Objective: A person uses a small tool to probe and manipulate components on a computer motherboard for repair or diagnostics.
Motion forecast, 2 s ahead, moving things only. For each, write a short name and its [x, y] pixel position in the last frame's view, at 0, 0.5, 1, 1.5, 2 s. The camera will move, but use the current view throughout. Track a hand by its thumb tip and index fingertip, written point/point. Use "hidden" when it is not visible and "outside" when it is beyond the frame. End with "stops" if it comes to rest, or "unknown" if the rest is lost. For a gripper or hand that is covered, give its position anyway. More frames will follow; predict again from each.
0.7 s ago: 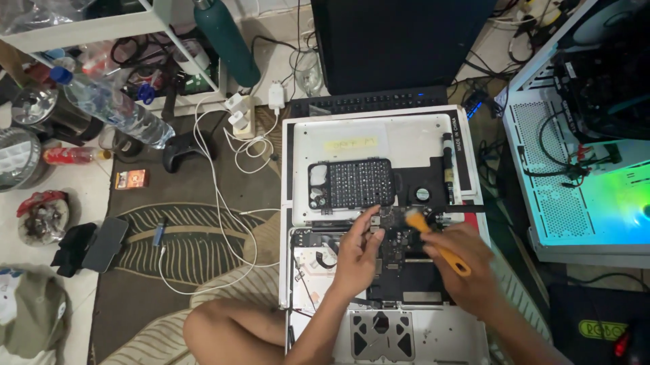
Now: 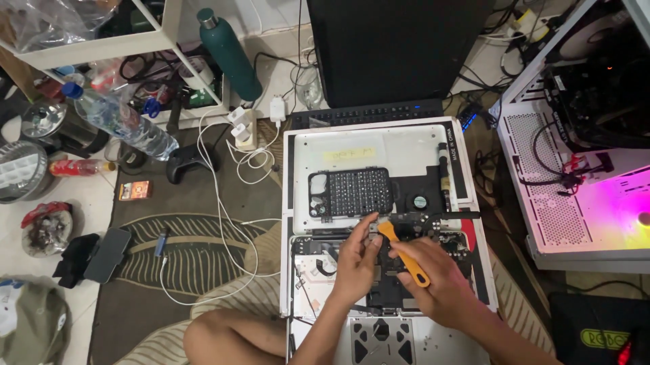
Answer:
right hand: [402, 276]/[394, 244] [402, 301]/[397, 262] [408, 291]/[396, 261] stops

